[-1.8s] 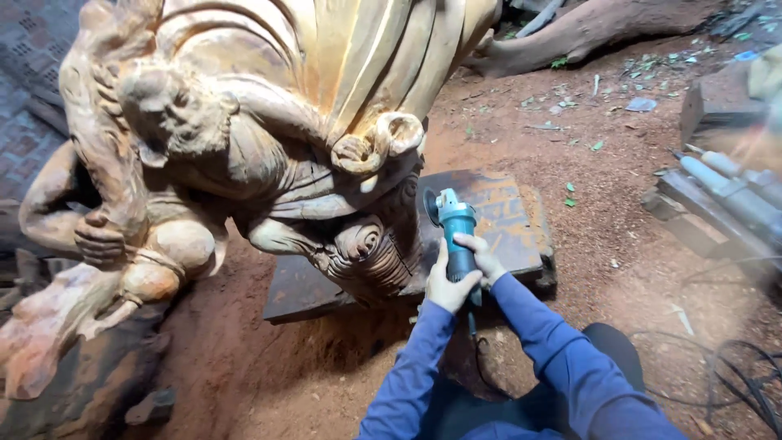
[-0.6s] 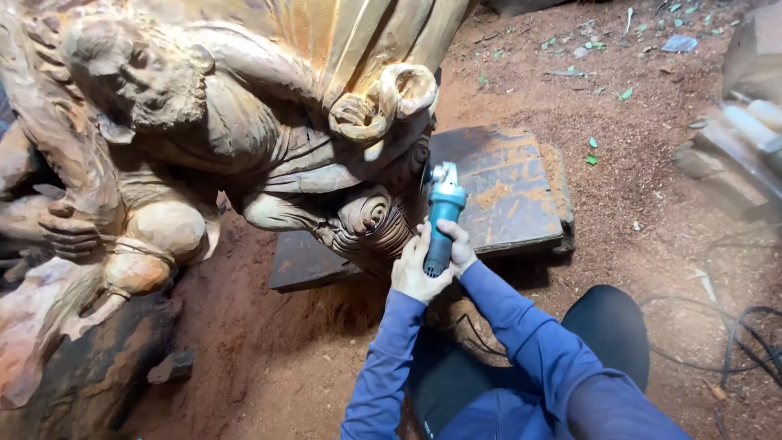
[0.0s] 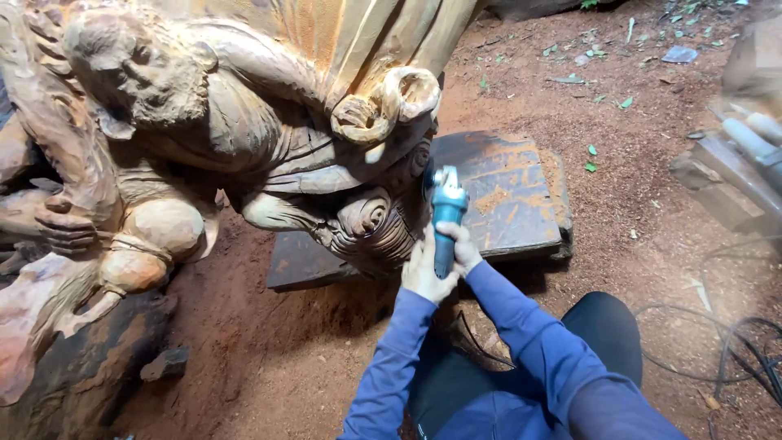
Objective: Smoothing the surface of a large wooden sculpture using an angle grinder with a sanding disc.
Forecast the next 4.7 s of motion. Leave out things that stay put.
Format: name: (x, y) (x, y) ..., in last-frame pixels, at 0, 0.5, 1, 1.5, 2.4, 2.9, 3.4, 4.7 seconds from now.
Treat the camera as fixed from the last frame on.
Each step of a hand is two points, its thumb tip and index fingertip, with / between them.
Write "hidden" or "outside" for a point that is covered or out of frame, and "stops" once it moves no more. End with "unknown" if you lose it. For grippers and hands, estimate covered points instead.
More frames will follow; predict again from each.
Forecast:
teal corded angle grinder: (447, 220) (440, 230) (438, 240) (430, 253) (425, 278) (416, 289) (401, 291) (395, 315)
left hand: (458, 275)/(430, 225) (442, 286)/(423, 232) (433, 294)/(411, 247) (430, 304)/(409, 262) (436, 326)/(411, 293) (422, 333)/(399, 298) (400, 330)/(383, 298) (401, 354)/(379, 326)
right hand: (434, 223)/(434, 225) (424, 235)/(434, 234) (410, 253)/(423, 247) (401, 267)/(416, 260) (406, 295)/(416, 287) (398, 305)/(411, 292) (378, 313)/(393, 294) (375, 338)/(385, 317)

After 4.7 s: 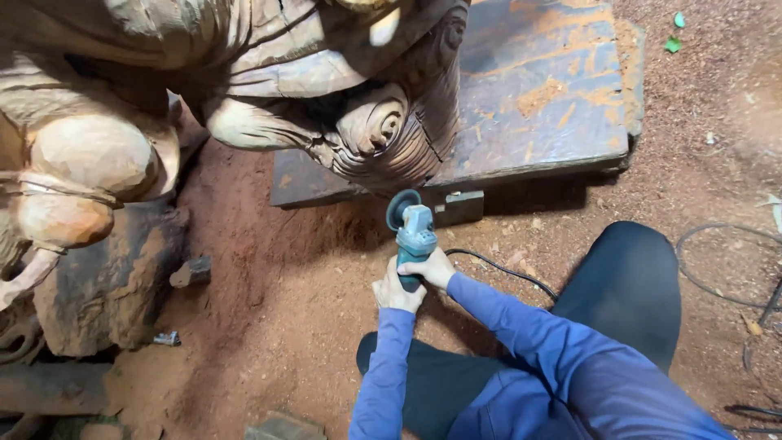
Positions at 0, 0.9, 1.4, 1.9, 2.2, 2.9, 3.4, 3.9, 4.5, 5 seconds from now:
teal corded angle grinder: (414, 243) (434, 227) (412, 243) (399, 237) (388, 242) (413, 222) (421, 229) (414, 234) (398, 239) (395, 244)
left hand: (420, 283)/(397, 255) (428, 270)/(410, 235) (410, 281)/(392, 249) (382, 267)/(373, 240) (371, 274)/(365, 245) (394, 267)/(384, 233) (407, 273)/(394, 239) (403, 279)/(388, 247) (386, 280)/(375, 247) (384, 283)/(371, 252)
right hand: (393, 268)/(404, 244) (407, 251)/(417, 232) (388, 263)/(396, 246) (378, 262)/(390, 242) (361, 262)/(381, 240) (389, 244)/(400, 227) (398, 251)/(409, 229) (391, 258)/(399, 240) (373, 262)/(385, 243) (371, 267)/(380, 249)

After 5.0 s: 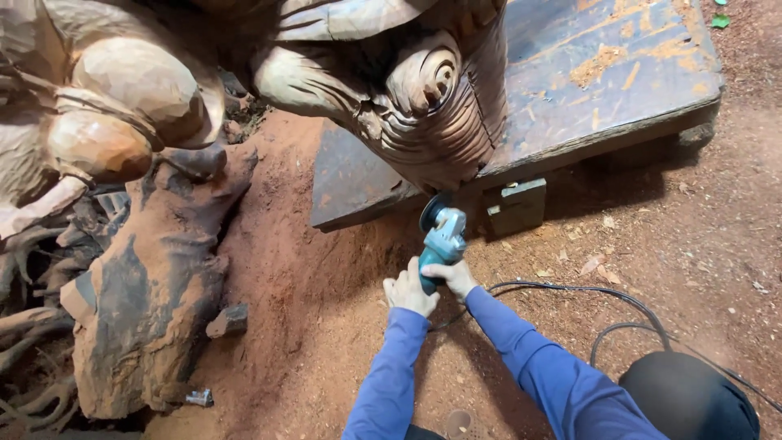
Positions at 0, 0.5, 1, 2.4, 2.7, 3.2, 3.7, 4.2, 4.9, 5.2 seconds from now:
teal corded angle grinder: (441, 247) (430, 218) (437, 219) (407, 209) (409, 213) (427, 216) (433, 212) (432, 210) (436, 201) (459, 192)
left hand: (433, 294)/(416, 259) (428, 256)/(413, 232) (451, 253)/(432, 226) (450, 243)/(420, 216) (449, 255)/(418, 228) (454, 266)/(421, 237) (456, 255)/(426, 229) (451, 252)/(425, 227) (458, 243)/(433, 218) (465, 235)/(441, 212)
right hand: (417, 273)/(425, 254) (400, 247)/(423, 229) (412, 250)/(441, 227) (397, 246)/(430, 219) (393, 249)/(423, 222) (409, 249)/(427, 224) (415, 248)/(436, 223) (414, 244)/(440, 220) (420, 231)/(444, 209) (436, 221)/(464, 202)

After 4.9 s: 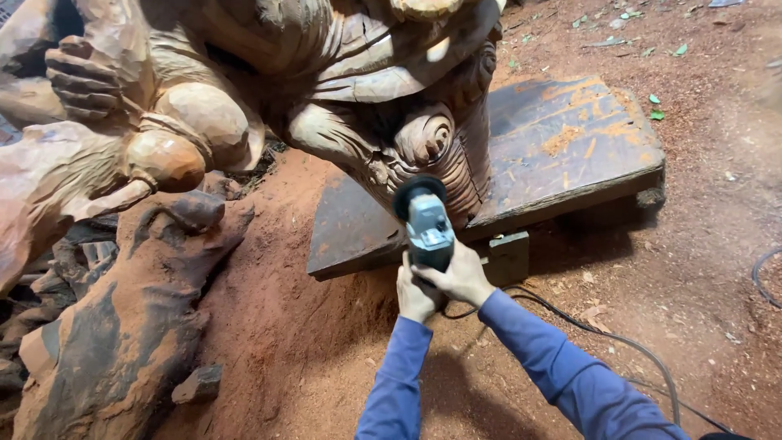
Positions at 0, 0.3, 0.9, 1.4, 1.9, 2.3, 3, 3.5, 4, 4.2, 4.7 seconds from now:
teal corded angle grinder: (430, 243) (451, 236) (461, 240) (445, 272) (482, 289) (441, 211) (298, 3) (335, 6) (332, 26) (324, 21) (334, 41)
left hand: (450, 285)/(426, 262) (456, 278)/(434, 255) (462, 286)/(444, 262) (447, 313)/(428, 289) (489, 353)/(460, 307) (452, 241)/(400, 220) (255, 16)/outside (326, 22)/outside (280, 22)/(267, 14) outside outside
right hand: (416, 268)/(437, 250) (430, 259)/(456, 243) (439, 262)/(448, 253) (422, 291)/(434, 278) (465, 322)/(464, 310) (409, 249)/(470, 231) (244, 25)/(297, 49) (276, 9)/(325, 41) (285, 26)/(316, 64) outside/(310, 36) (291, 27)/(319, 49)

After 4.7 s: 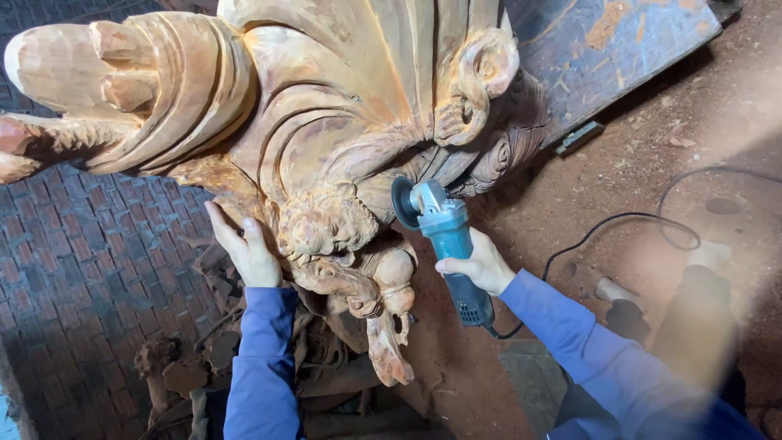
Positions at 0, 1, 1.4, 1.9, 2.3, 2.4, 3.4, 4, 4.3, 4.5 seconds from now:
teal corded angle grinder: (452, 244) (458, 240) (455, 239) (453, 250) (462, 241) (456, 238) (452, 275) (455, 237) (431, 233) (432, 237)
right hand: (439, 266)/(447, 250) (442, 262)/(450, 248) (439, 259)/(444, 247) (437, 268)/(440, 258) (442, 260)/(449, 249) (437, 257)/(445, 246) (443, 291)/(436, 281) (432, 270)/(445, 240) (417, 263)/(443, 225) (419, 265)/(444, 226)

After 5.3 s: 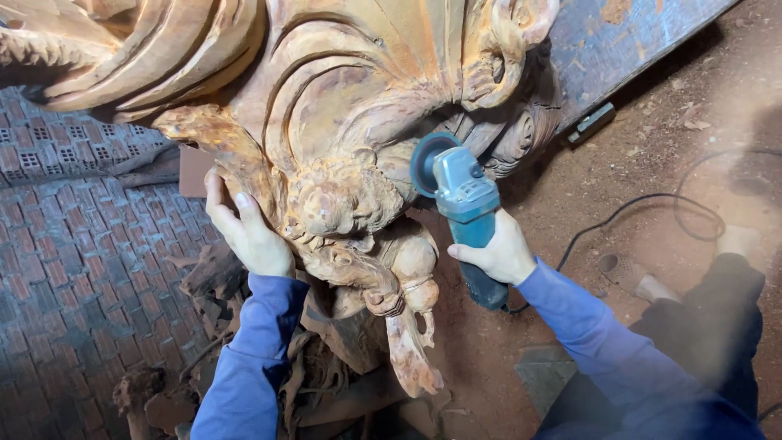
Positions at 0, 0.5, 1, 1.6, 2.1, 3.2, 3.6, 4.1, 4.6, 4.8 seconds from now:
teal corded angle grinder: (472, 220) (478, 225) (468, 224) (681, 283) (581, 259) (375, 308) (355, 310) (371, 304) (367, 302) (360, 292)
left hand: (239, 193)/(211, 175) (239, 195)/(212, 177) (236, 200)/(211, 179) (229, 263)/(196, 248) (548, 415)/(534, 356) (395, 333)/(414, 319) (363, 344)/(382, 325) (367, 357)/(391, 331) (359, 355)/(365, 332) (354, 342)/(364, 328)
right hand: (452, 251)/(470, 216) (456, 253)/(469, 227) (447, 257)/(460, 224) (652, 306)/(653, 285) (581, 319)/(590, 247) (396, 363)/(395, 305) (378, 355)/(377, 299) (396, 341)/(381, 278) (392, 322)/(373, 266) (391, 322)/(375, 265)

